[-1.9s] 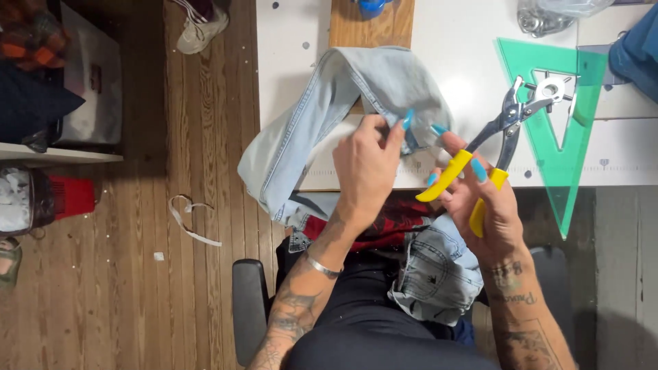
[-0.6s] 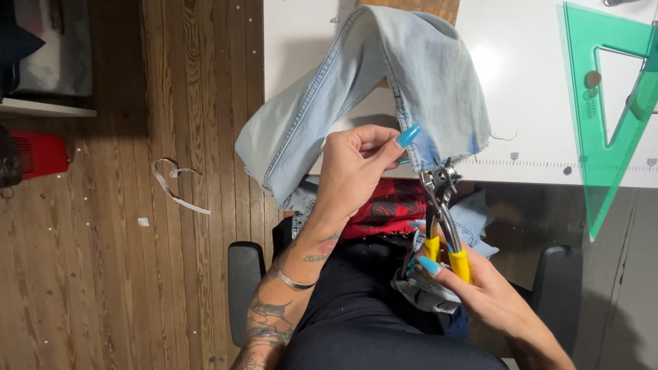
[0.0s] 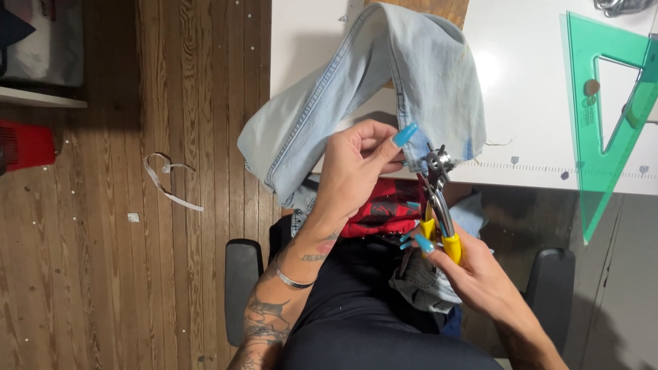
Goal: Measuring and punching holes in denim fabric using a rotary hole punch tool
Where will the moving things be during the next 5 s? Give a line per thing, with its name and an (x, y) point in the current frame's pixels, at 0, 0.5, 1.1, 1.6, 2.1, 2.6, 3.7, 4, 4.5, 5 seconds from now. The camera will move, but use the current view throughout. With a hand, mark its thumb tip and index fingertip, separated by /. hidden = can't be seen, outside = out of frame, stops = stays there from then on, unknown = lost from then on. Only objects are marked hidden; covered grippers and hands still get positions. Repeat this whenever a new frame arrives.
rotary hole punch with yellow handles: (438, 202) (432, 202) (430, 203) (430, 202) (432, 199) (429, 197) (440, 201) (430, 216) (432, 212) (436, 210)
light blue denim leg piece: (370, 62) (371, 62) (372, 65) (373, 65) (378, 66) (383, 72) (380, 66) stops
left hand: (405, 140)/(404, 143) (404, 143)/(404, 144) (407, 145)/(406, 146) (408, 146)/(406, 146) (412, 145)/(412, 146) (417, 146)/(415, 144) (456, 214)/(453, 198) (422, 182)/(418, 200) (411, 158)/(420, 153) (404, 159)/(414, 148)
right hand: (428, 250)/(419, 236) (420, 247)/(414, 231) (416, 245)/(416, 241) (416, 244)/(415, 238) (403, 237)/(421, 240) (406, 226)/(419, 230) (410, 250)/(411, 247) (406, 249)/(418, 259) (415, 254)/(395, 241) (423, 254)/(402, 236)

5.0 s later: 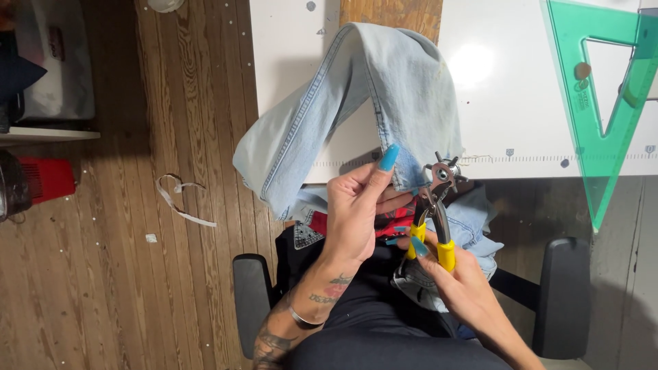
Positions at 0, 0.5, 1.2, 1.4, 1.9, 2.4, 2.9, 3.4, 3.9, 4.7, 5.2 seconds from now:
rotary hole punch with yellow handles: (432, 211) (432, 208) (433, 208) (433, 208) (439, 218) (428, 218) (438, 214) (438, 215) (439, 215) (444, 213) (444, 219)
left hand: (388, 166)/(398, 153) (387, 166)/(400, 162) (389, 164)/(402, 158) (392, 162)/(402, 160) (403, 176)/(410, 177) (408, 171)/(411, 182) (381, 169)/(392, 160) (386, 168)/(400, 162) (385, 168)/(399, 162) (399, 175)/(410, 163) (389, 172)/(389, 160)
right hand: (421, 256)/(400, 239) (423, 255)/(404, 249) (423, 254)/(412, 250) (422, 253)/(421, 251) (410, 256)/(422, 264) (413, 261)/(403, 245) (421, 256)/(401, 250) (424, 259)/(408, 252) (423, 258)/(411, 253) (417, 254)/(430, 265) (426, 261)/(409, 256)

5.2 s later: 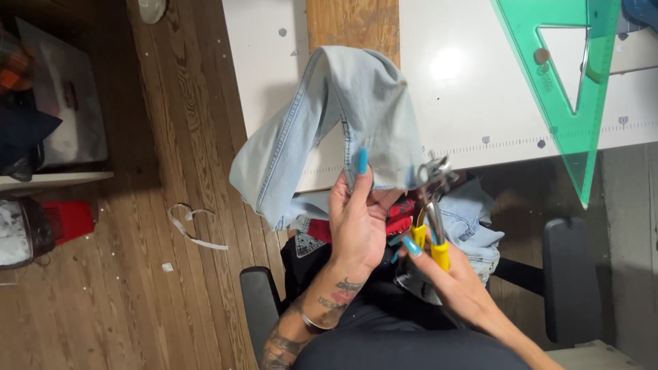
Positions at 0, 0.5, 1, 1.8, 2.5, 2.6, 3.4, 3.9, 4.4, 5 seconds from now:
rotary hole punch with yellow handles: (430, 211) (441, 211) (433, 216) (431, 214) (430, 212) (432, 214) (446, 206) (441, 214) stops
left hand: (368, 170)/(368, 160) (361, 173)/(375, 158) (384, 177)/(394, 191) (386, 180)/(387, 194) (390, 184)/(397, 180) (390, 185)/(401, 177) (382, 175)/(396, 158) (393, 181)/(393, 184) (395, 186)/(398, 174) (395, 186)/(398, 179)
right hand: (415, 252)/(401, 250) (425, 253)/(423, 249) (420, 259)/(422, 263) (421, 258)/(434, 268) (411, 254)/(425, 263) (413, 254)/(425, 259) (428, 250)/(432, 252) (430, 266)/(438, 269) (432, 263)/(446, 269) (434, 260)/(441, 263)

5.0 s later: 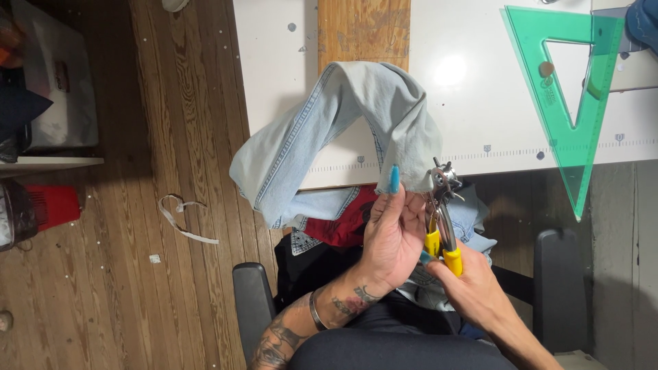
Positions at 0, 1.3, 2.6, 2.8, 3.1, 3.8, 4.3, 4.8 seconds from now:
rotary hole punch with yellow handles: (441, 216) (440, 225) (441, 226) (441, 226) (441, 224) (442, 222) (444, 223) (436, 230)
left hand: (399, 189)/(403, 182) (410, 193)/(413, 185) (384, 183)/(407, 167) (384, 184)/(406, 170) (384, 183)/(407, 167) (384, 182)/(407, 167) (393, 187)/(407, 185) (396, 197)/(407, 185)
right hand: (432, 264)/(439, 267) (428, 259)/(438, 262) (430, 270)/(437, 273) (430, 268)/(437, 274) (429, 266)/(430, 271) (427, 266)/(434, 274) (419, 262)/(436, 276) (422, 268)/(437, 276)

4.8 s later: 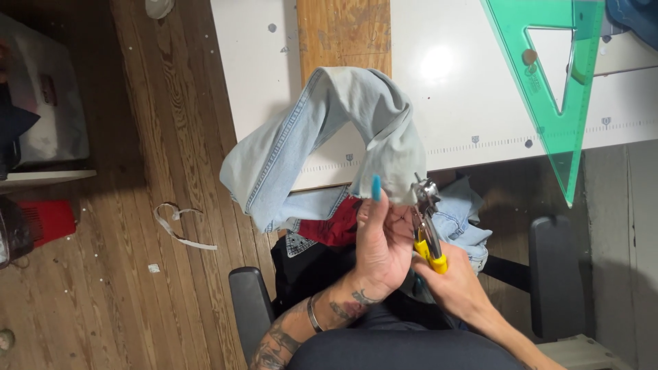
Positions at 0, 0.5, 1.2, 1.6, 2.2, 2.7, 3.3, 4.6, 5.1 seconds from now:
rotary hole punch with yellow handles: (428, 224) (430, 224) (439, 218) (446, 211) (432, 225) (430, 231) (436, 219) (477, 197) (504, 50)
light blue denim leg piece: (332, 109) (332, 112) (331, 112) (335, 111) (330, 111) (332, 118) (326, 120) (336, 122) (305, 23)
left hand: (383, 195)/(394, 181) (378, 189)/(389, 176) (385, 178)/(398, 163) (371, 182)/(387, 164) (357, 185)/(380, 166) (371, 185)/(376, 166) (372, 180)/(375, 187) (387, 170)/(391, 162) (371, 73)/(367, 79)
right hand: (416, 263)/(431, 270) (417, 266)/(419, 265) (423, 254)/(416, 243) (424, 252)/(409, 243) (421, 249)/(423, 239) (424, 257)/(420, 229) (424, 260)/(404, 248) (463, 233)/(454, 233) (474, 145)/(451, 146)

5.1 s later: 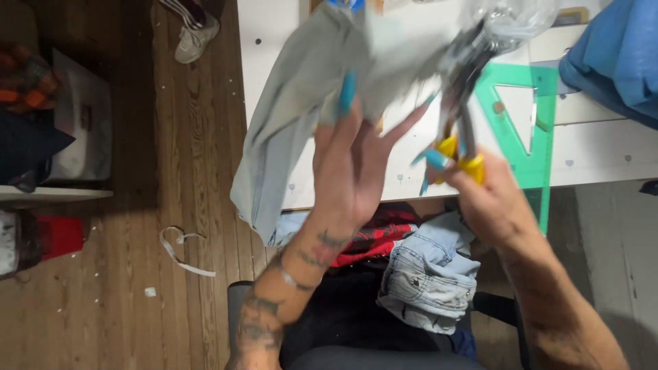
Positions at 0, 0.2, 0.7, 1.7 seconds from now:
rotary hole punch with yellow handles: (460, 103) (403, 200) (413, 224) (407, 224)
light blue denim leg piece: (314, 77) (310, 133) (317, 140) (311, 140)
left hand: (355, 110)/(353, 114) (333, 176)/(336, 167) (367, 195)/(369, 184) (362, 202)/(369, 194)
right hand: (440, 172)/(426, 174) (398, 237)/(397, 247) (409, 259)/(400, 268) (402, 258)/(391, 271)

